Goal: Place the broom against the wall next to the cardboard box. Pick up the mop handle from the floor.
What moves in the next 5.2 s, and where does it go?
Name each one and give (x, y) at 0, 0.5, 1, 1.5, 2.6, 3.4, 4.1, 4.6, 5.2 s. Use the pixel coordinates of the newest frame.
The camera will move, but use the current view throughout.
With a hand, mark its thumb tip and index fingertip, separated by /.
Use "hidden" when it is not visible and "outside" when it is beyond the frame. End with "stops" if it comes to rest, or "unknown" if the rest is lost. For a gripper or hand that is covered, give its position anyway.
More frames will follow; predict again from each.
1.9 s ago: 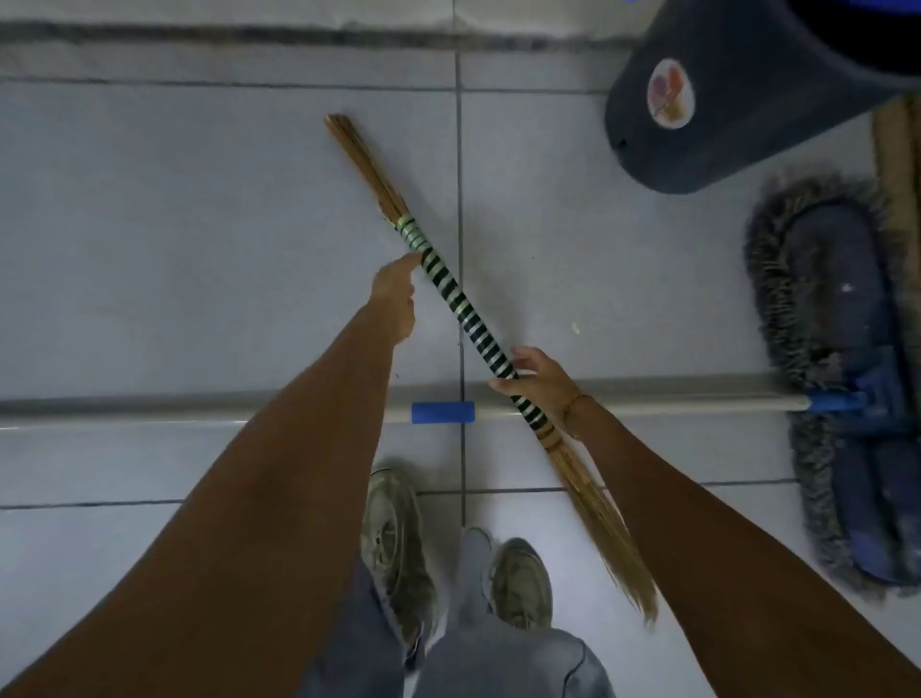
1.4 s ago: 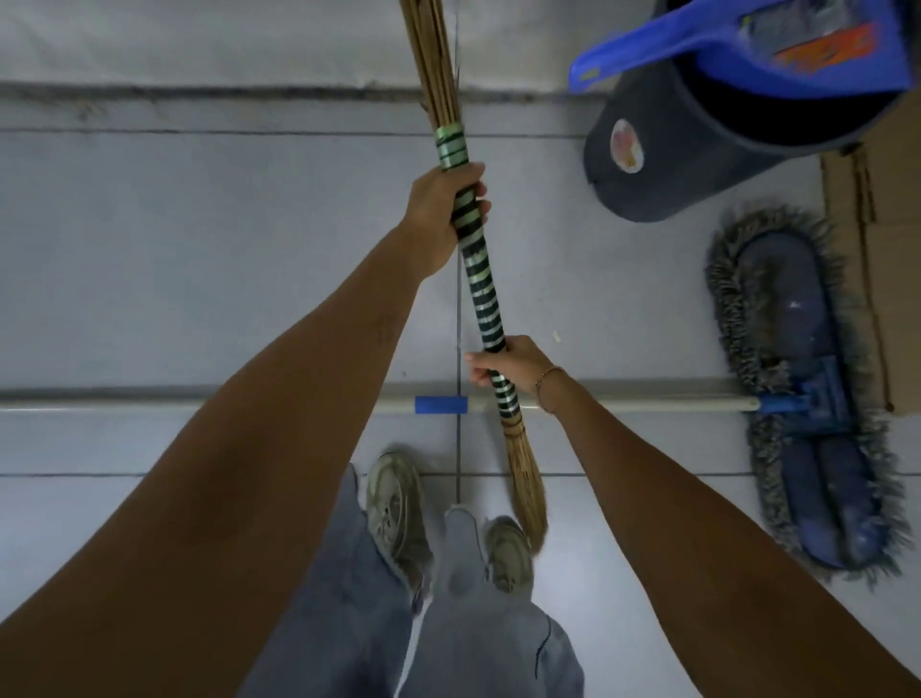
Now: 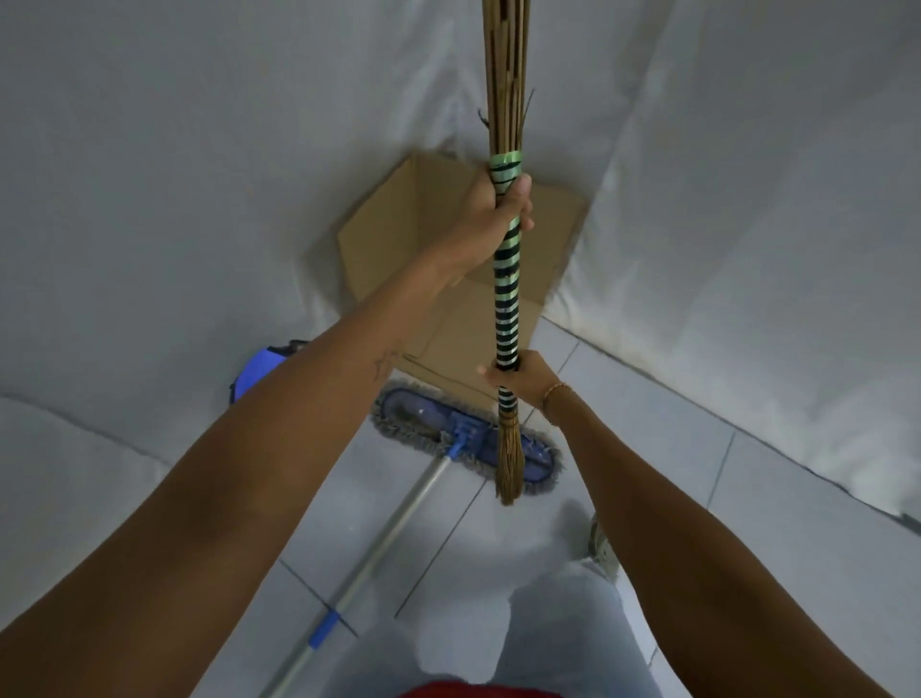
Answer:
stick broom with green and black striped handle: (507, 288) (690, 170) (665, 97) (562, 71) (419, 167) (430, 183) stops
left hand: (526, 182)/(521, 198) (751, 70)/(738, 80) outside/(705, 6) outside (416, 127)/(409, 129) (426, 186)/(407, 194) (547, 465)/(512, 498) (417, 692)/outside outside
right hand: (479, 373)/(493, 382) (668, 266)/(665, 261) (643, 175)/(644, 173) (560, 145)/(560, 142) (435, 202)/(435, 205) (449, 208)/(437, 208) (526, 405)/(491, 400) (405, 568)/(414, 552) (274, 686)/(294, 666)

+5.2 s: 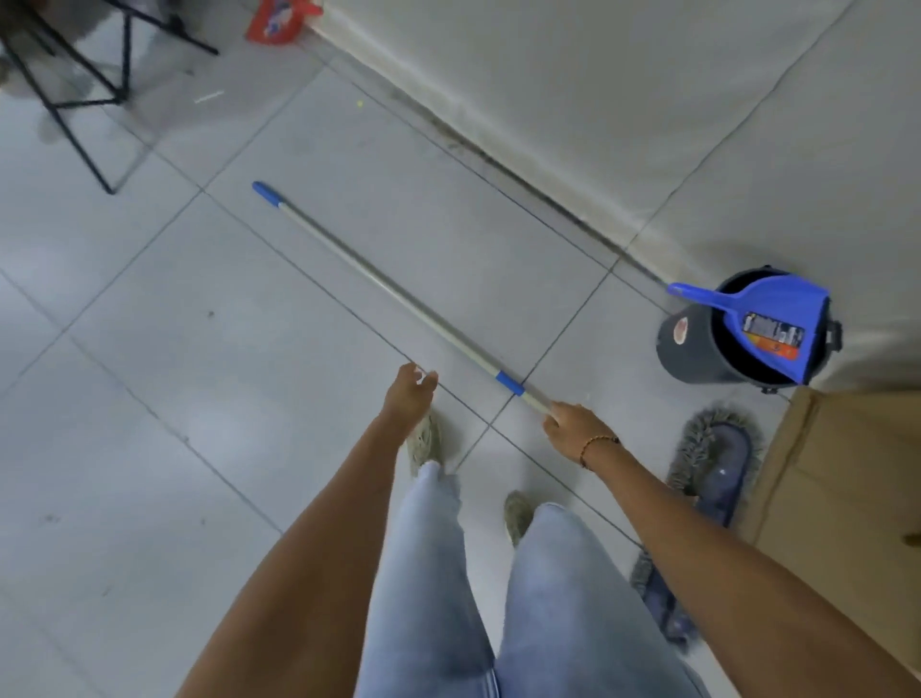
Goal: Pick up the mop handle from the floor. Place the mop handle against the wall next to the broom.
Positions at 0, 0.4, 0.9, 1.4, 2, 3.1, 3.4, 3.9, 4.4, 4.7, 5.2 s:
blue flat dust mop with long white handle: (509, 383) (509, 383) (507, 380) (584, 344) (809, 356) outside outside outside outside outside outside
left hand: (436, 372)/(419, 369) (419, 313)/(414, 315) (437, 302)/(424, 315) (526, 158)/(523, 194) outside unknown
right hand: (547, 414)/(552, 421) (499, 360)/(502, 362) (505, 390)/(514, 388) (580, 359)/(584, 363) (735, 351)/(740, 364) outside outside outside outside outside outside

